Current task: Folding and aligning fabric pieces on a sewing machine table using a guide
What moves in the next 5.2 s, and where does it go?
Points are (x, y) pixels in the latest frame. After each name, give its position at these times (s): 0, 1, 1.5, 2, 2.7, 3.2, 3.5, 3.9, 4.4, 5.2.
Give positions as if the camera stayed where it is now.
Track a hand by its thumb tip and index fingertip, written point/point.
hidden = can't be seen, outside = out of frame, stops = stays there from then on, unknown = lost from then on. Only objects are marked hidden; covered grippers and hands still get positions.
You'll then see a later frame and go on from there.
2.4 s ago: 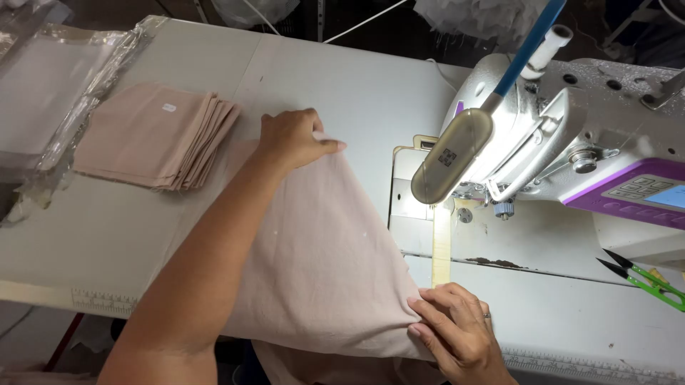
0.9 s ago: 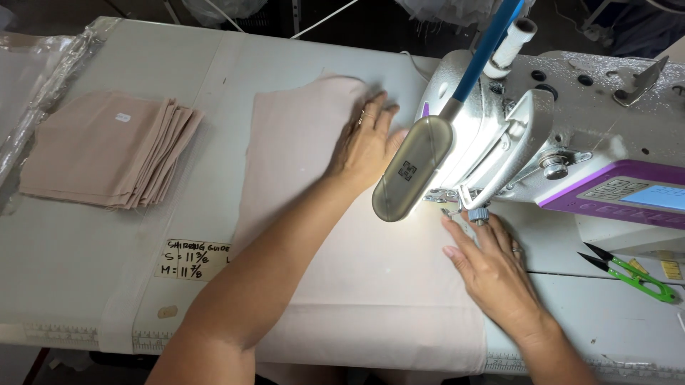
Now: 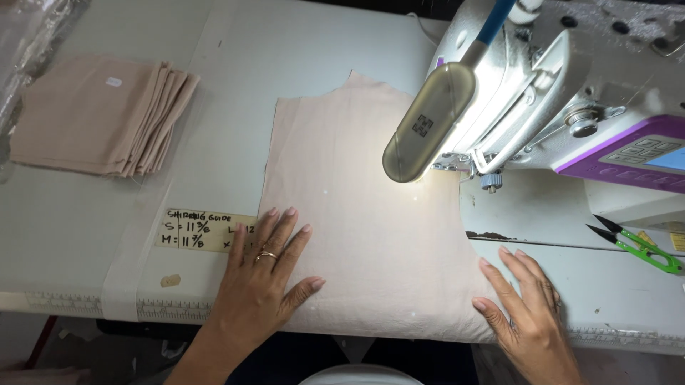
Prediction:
large pink fabric panel: (369, 219) (354, 222) stops
small pink fabric pocket piece: (84, 115) (84, 115) (72, 113) (99, 137) (352, 260) (353, 260) (362, 267) (367, 268) (370, 287) (405, 367)
left hand: (321, 282)/(309, 230) (208, 237)/(199, 215) (125, 159)/(126, 153) (183, 157)/(179, 144) (339, 354)/(336, 330) (326, 334)/(331, 332) (380, 362)/(367, 333) (334, 342)/(344, 332) (400, 341)/(398, 325) (391, 338)/(390, 342)

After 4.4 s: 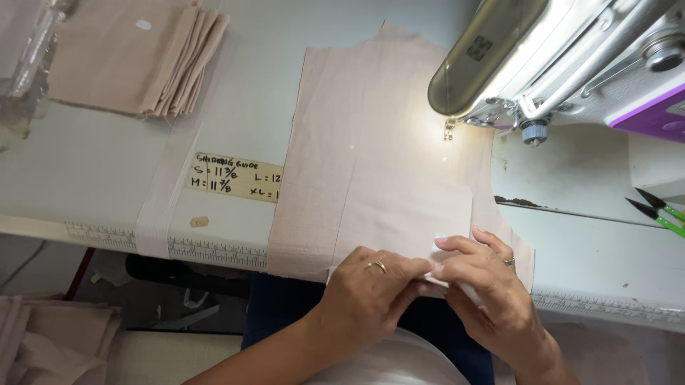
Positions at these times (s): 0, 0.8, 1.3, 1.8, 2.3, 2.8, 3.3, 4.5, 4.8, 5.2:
small pink fabric pocket piece: (405, 230) (437, 310) (436, 312) (434, 313) (434, 323) (428, 313) (425, 311) (404, 273) (398, 272) (399, 271)
left hand: (430, 286)/(429, 270) (418, 285)/(417, 289) (417, 307)/(418, 279) (413, 299)/(413, 294) (413, 308)/(415, 301) (414, 326)/(410, 313) (402, 318)/(405, 316) (394, 264)/(395, 258) (394, 264)/(398, 240) (396, 261)/(394, 256)
right hand: (442, 283)/(443, 266) (436, 293)/(440, 270) (433, 300)/(427, 283) (432, 302)/(431, 282) (429, 308)/(429, 291) (433, 321)/(439, 312) (430, 317)/(436, 306) (416, 275)/(414, 265) stops

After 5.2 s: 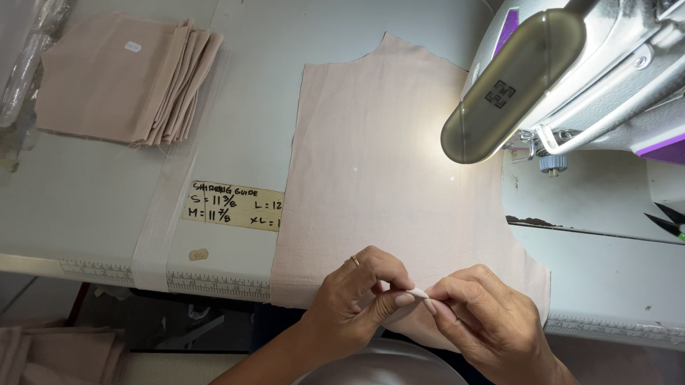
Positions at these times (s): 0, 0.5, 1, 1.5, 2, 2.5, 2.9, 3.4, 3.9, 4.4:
small pink fabric pocket piece: (417, 321) (407, 310) (388, 238) (392, 233) (387, 229) (384, 228) (387, 242) (364, 173) (388, 236) (391, 237)
left hand: (410, 295)/(407, 289) (408, 259)/(402, 256) (429, 178)/(434, 172) (448, 166)/(444, 154) (443, 164)/(447, 145) (441, 162)/(434, 152) (441, 170)/(439, 155) (426, 210)/(451, 169) (432, 185)/(447, 155) (437, 182)/(451, 152)
right hand: (433, 303)/(433, 294) (422, 276)/(421, 276) (450, 205)/(463, 218) (479, 196)/(475, 204) (485, 192)/(477, 202) (482, 195)/(483, 213) (495, 205)/(481, 215) (480, 203)/(478, 203) (470, 244)/(475, 236) (481, 208)/(491, 207)

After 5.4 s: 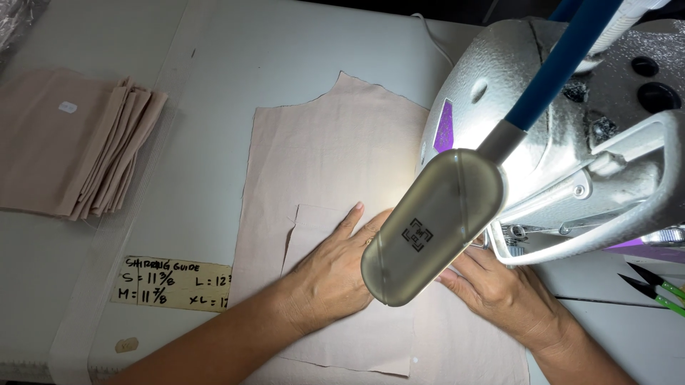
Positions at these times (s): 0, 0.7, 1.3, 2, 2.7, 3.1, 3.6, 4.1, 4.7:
small pink fabric pocket piece: (353, 326) (350, 322) (345, 328) (349, 321) (347, 325) (353, 322) (352, 284) (350, 284) (363, 291)
left hand: (367, 257)/(393, 266) (391, 254)/(417, 227) (394, 267)/(415, 243) (389, 254)/(414, 226) (390, 271)/(413, 244) (385, 260)/(416, 239) (298, 209)/(299, 197) (303, 208)/(299, 203) (295, 218)/(296, 215)
right hand: (439, 268)/(451, 261) (452, 241)/(456, 239) (471, 216)/(470, 217) (510, 224)/(507, 228) (518, 243)/(512, 255) (509, 227)/(480, 217) (419, 316)/(427, 297) (412, 350)/(406, 330) (433, 347)/(426, 347)

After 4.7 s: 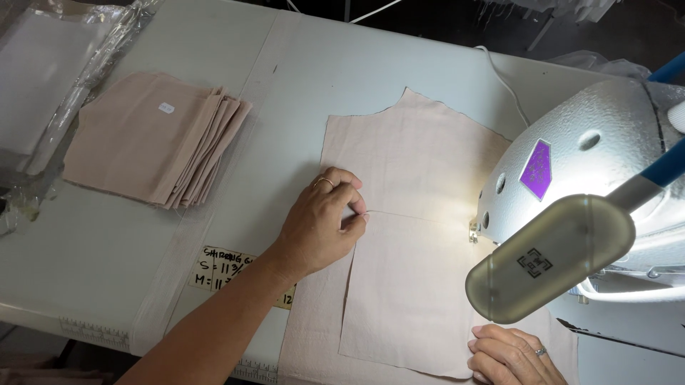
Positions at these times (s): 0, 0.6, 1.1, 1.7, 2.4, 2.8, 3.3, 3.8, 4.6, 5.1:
left hand: (353, 218)/(355, 215) (351, 231)/(359, 232) (353, 219)/(360, 207) (411, 274)/(416, 261) (468, 358)/(470, 360) (470, 370)/(477, 364) (467, 372)/(469, 360) (488, 380)/(469, 355) (471, 371)/(474, 367) (467, 366)/(470, 366)
right hand: (477, 357)/(469, 356) (482, 354)/(469, 357) (480, 352)/(472, 358) (478, 369)/(473, 357) (499, 363)/(497, 344) (497, 351)/(484, 339) (477, 345)/(466, 339) (480, 347)/(470, 337) (486, 256)/(478, 251) (522, 252)/(475, 240)

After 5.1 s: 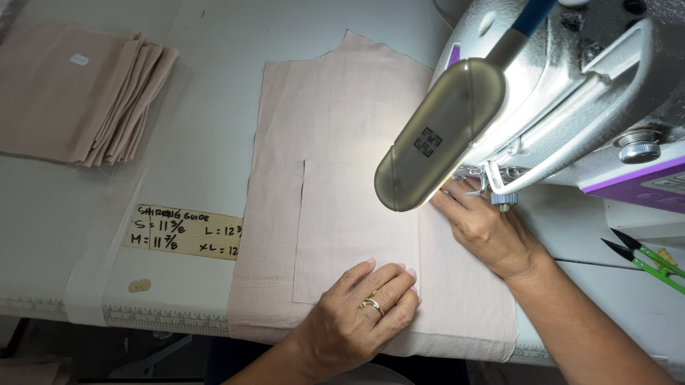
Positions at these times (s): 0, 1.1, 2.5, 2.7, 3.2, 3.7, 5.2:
left hand: (409, 297)/(413, 297) (395, 294)/(403, 304) (401, 299)/(407, 299) (402, 302)/(406, 299) (402, 302)/(406, 299) (388, 297)/(390, 276) (397, 287)/(402, 287)
right hand: (464, 191)/(421, 183) (434, 261)/(429, 235) (418, 332)/(421, 304) (417, 332)/(419, 305) (419, 332)/(418, 305) (409, 328)/(413, 298) (410, 327)/(414, 300)

